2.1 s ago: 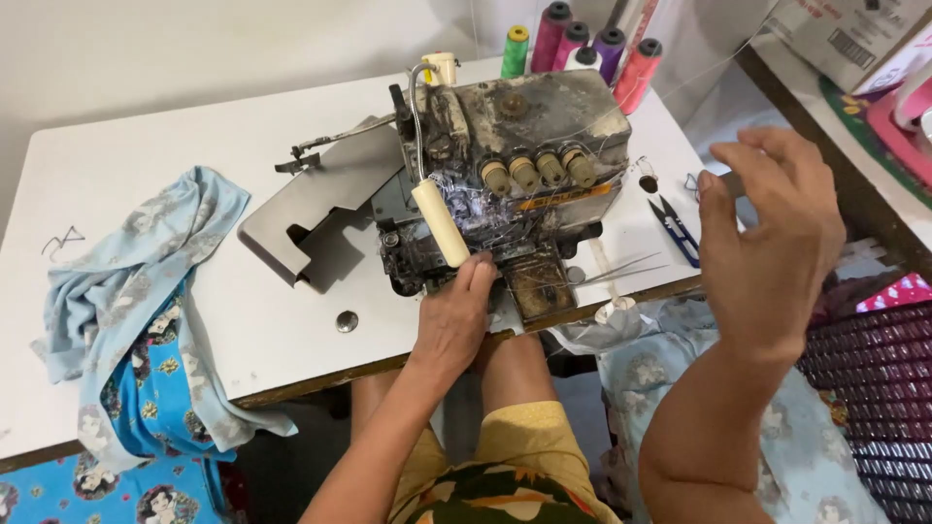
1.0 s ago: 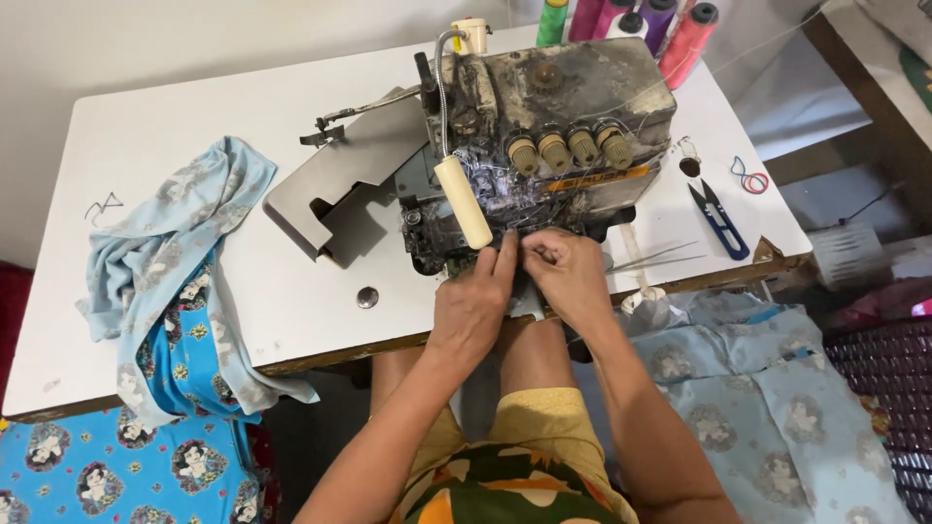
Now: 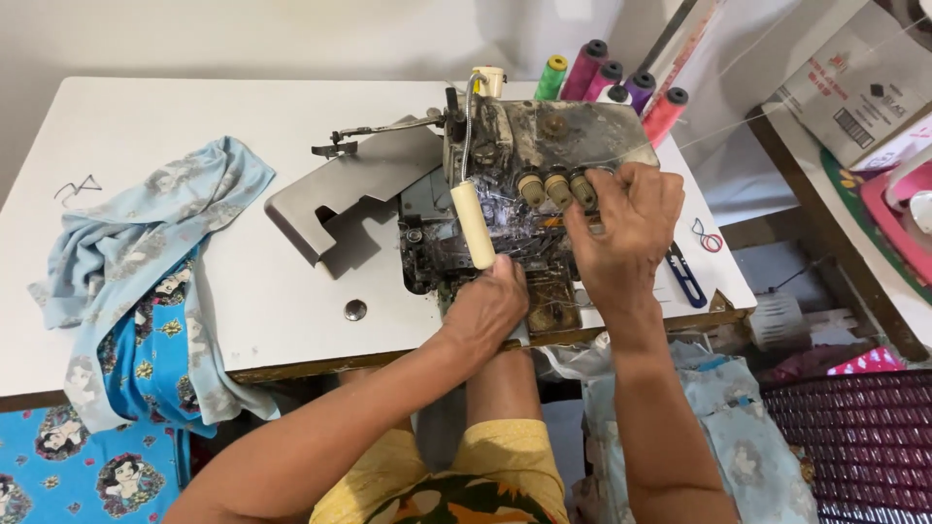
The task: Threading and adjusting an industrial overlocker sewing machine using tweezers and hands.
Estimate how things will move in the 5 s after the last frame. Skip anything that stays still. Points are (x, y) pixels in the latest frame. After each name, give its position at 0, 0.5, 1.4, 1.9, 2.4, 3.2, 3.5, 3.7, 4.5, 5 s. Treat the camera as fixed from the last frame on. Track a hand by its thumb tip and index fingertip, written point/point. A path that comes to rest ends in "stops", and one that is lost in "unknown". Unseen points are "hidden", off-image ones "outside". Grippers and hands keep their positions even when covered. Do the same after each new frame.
thin white thread: (575, 189) (578, 190) (579, 189) (587, 192) (538, 269) (498, 269) (502, 273) (497, 270) (585, 192) (579, 191)
left hand: (495, 284)/(504, 276) (504, 279)/(511, 267) (514, 276)/(518, 267) (518, 286)/(522, 280) (518, 316)/(518, 316) (496, 298)/(491, 285) (496, 290)/(491, 274) (488, 295)/(489, 272) (491, 285)/(488, 299) (486, 285)/(486, 284)
right hand: (585, 193)/(585, 187) (583, 196)/(584, 186) (580, 191)/(586, 181) (585, 199)/(593, 189) (540, 271)/(538, 262) (499, 274)/(498, 268) (506, 280)/(503, 274) (497, 272)/(499, 266) (577, 197)/(592, 188) (579, 198)/(589, 185)

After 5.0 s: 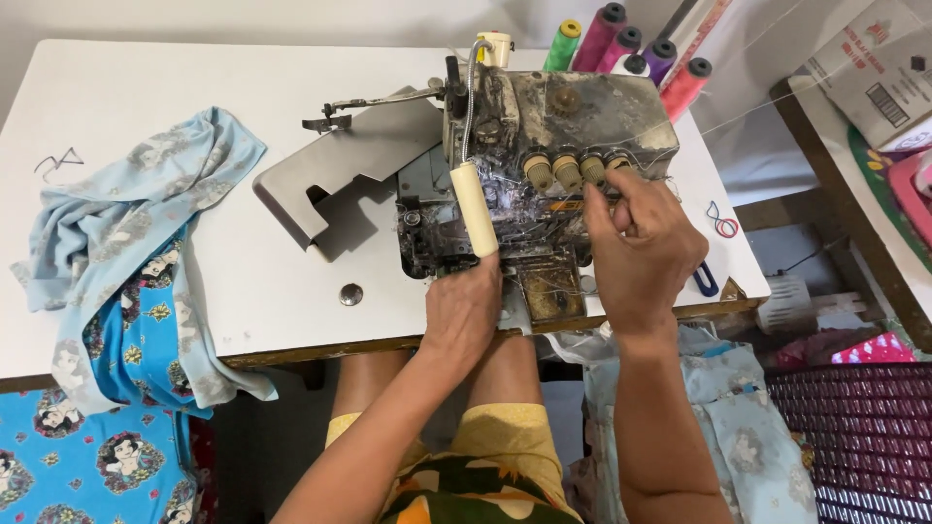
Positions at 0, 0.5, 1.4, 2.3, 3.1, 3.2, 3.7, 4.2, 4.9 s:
thin white thread: (597, 179) (636, 120) (670, 157) (542, 266) (526, 246) (513, 256) (506, 251) (512, 260) (523, 259)
left hand: (491, 276)/(491, 275) (494, 274)/(493, 259) (486, 282)/(492, 261) (506, 270)/(502, 280) (505, 279)/(504, 268) (502, 278)/(503, 267) (500, 276)/(495, 284) (499, 276)/(496, 272) (509, 268)/(514, 268)
right hand: (597, 187)/(609, 173) (658, 122)/(625, 107) (672, 155)/(675, 158) (547, 271)/(545, 263) (531, 248)/(528, 243) (523, 257)/(519, 254) (509, 251)/(504, 249) (518, 270)/(510, 264) (538, 252)/(525, 250)

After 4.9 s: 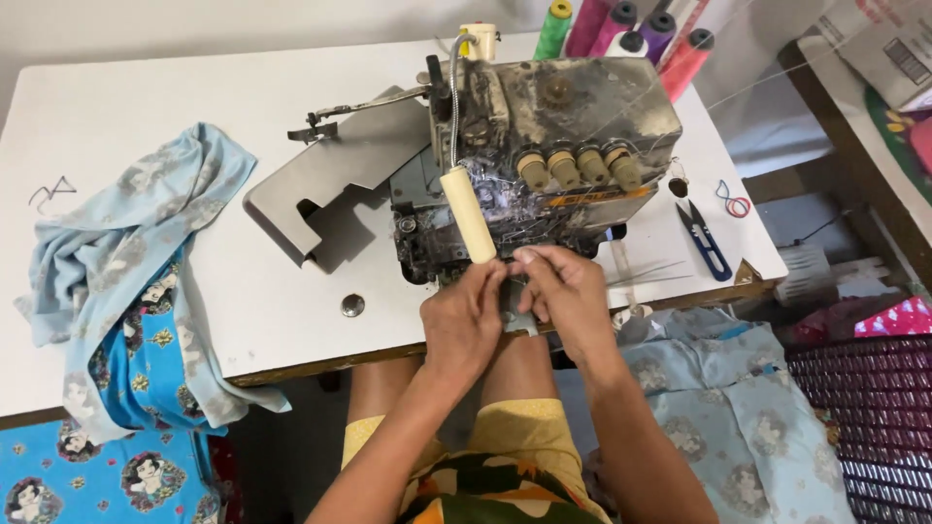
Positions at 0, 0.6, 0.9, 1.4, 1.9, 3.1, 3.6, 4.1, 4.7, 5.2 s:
blue thread snips: (703, 242) (703, 242) (703, 242) (703, 242) (703, 242) (703, 242) (700, 223) (641, 394) (647, 393) (680, 230)
thin white thread: (511, 262) (509, 312) (564, 373) (549, 367) (554, 421) (554, 349) (567, 382) (586, 374) (592, 339) (557, 335)
left hand: (497, 273)/(502, 273) (495, 327)/(499, 305) (507, 333)/(530, 308) (531, 376)/(536, 382) (568, 510)/(591, 519) (544, 376)/(542, 391) (539, 399)/(561, 394) (570, 358)/(572, 359) (582, 350)/(588, 347) (609, 366)/(632, 367)
right hand: (525, 254)/(513, 252) (530, 320)/(518, 308) (650, 485)/(668, 490) (785, 439)/(761, 451) (545, 394)/(533, 383) (697, 472)/(694, 465) (688, 230)/(710, 233) (630, 413)/(632, 391) (628, 396)/(618, 391) (678, 231)/(681, 213)

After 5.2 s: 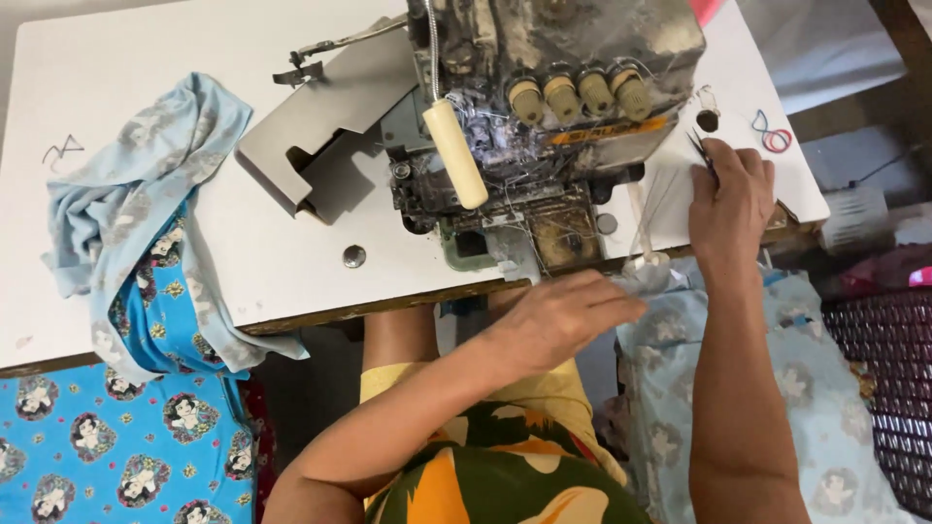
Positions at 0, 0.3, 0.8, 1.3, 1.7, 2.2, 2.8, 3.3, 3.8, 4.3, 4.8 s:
thin white thread: (561, 277) (550, 266) (567, 270) (513, 272) (532, 262) (536, 273) (540, 269) (536, 257) (543, 259) (526, 261) (542, 262)
left hand: (616, 308)/(640, 308) (614, 322)/(634, 314) (543, 274)/(560, 267) (503, 238)/(508, 223) (504, 264)/(508, 241) (536, 271)/(536, 255) (533, 267)/(536, 267) (557, 401)/(575, 395) (544, 316)/(541, 278) (521, 261)/(523, 266) (537, 274)/(539, 254)
right hand: (704, 163)/(710, 142) (694, 261)/(667, 256) (617, 262)/(594, 262) (526, 295)/(524, 286) (556, 246)/(554, 239) (532, 284)/(540, 260) (540, 279)/(543, 255) (542, 264)/(535, 256) (545, 266)/(544, 256) (531, 266)/(532, 260) (538, 262)/(536, 262)

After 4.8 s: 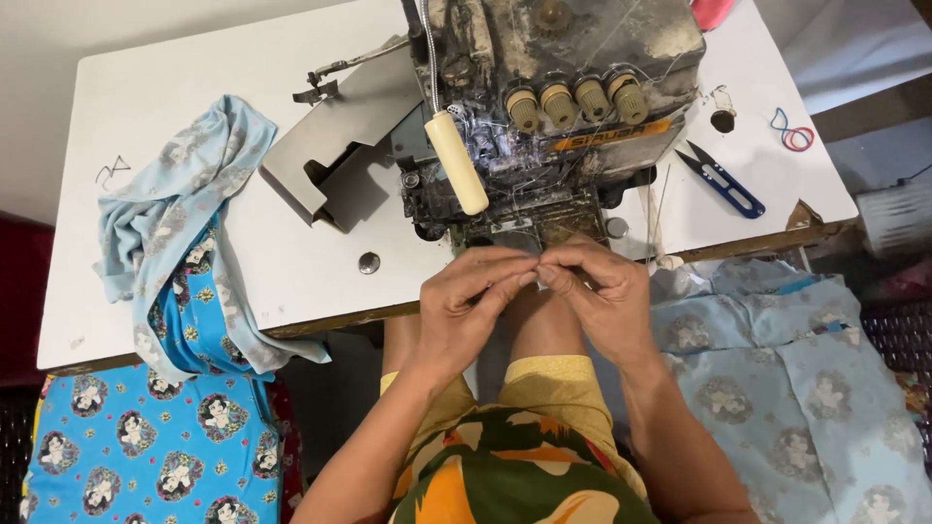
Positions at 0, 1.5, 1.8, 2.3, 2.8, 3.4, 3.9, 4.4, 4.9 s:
blue thread snips: (721, 180) (721, 180) (721, 180) (721, 180) (721, 180) (732, 167) (732, 171) (740, 165) (740, 165)
metal tweezers: (654, 221) (654, 221) (654, 221) (654, 221) (654, 221) (654, 221) (654, 221) (654, 221) (719, 220)
thin white thread: (539, 265) (531, 249) (521, 254) (499, 277) (500, 270) (540, 246) (551, 250) (545, 250) (545, 241)
left hand: (533, 276)/(534, 257) (508, 255)/(510, 258) (513, 260)/(515, 263) (511, 261)/(510, 266) (511, 258)/(509, 267) (530, 247)/(533, 250) (540, 248)/(541, 252) (536, 247)/(537, 251) (533, 240)/(536, 241)
right hand: (536, 265)/(534, 266) (563, 224)/(563, 216) (531, 216)/(523, 207) (471, 207)/(481, 199) (483, 212)/(497, 200) (730, 176)/(741, 167) (745, 165)/(751, 162) (680, 190)/(700, 201) (711, 231)/(719, 225)

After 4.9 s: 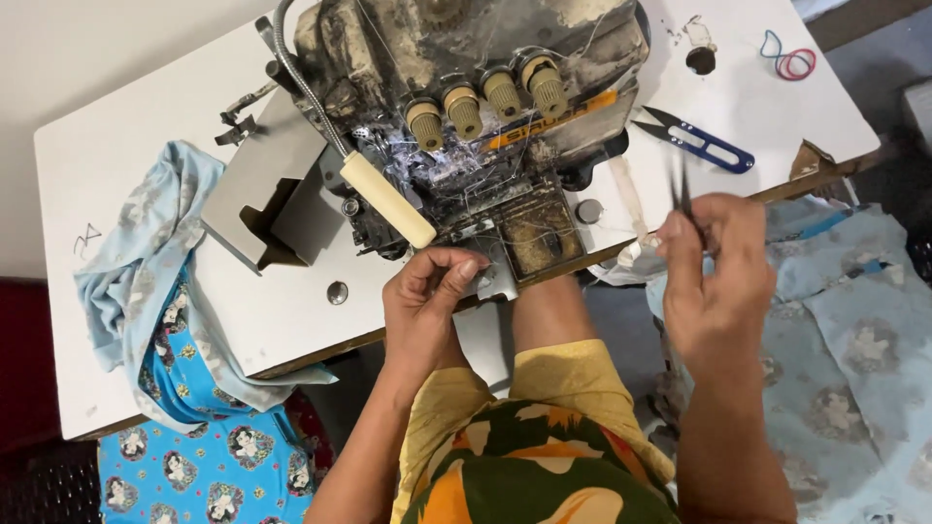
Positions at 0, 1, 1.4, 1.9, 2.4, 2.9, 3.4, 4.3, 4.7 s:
metal tweezers: (683, 207) (459, 207) (461, 205) (516, 214) (649, 240) (653, 237) (549, 259) (515, 264) (511, 255)
thin white thread: (485, 263) (472, 288) (478, 286) (501, 279) (506, 275) (501, 276) (479, 247) (477, 252) (470, 237)
left hand: (471, 265)/(476, 264) (480, 282)/(480, 286) (483, 282)/(481, 287) (496, 277)/(495, 280) (497, 274)/(501, 276) (492, 276)/(497, 279) (463, 250)/(470, 251) (467, 247)/(469, 245) (432, 243)/(451, 234)
right hand: (673, 223)/(682, 215) (472, 242)/(468, 219) (478, 246)/(472, 220) (546, 256)/(538, 238) (678, 248)/(667, 250) (671, 235)/(669, 232) (552, 274)/(546, 247) (554, 289)/(540, 281) (541, 273)/(524, 280)

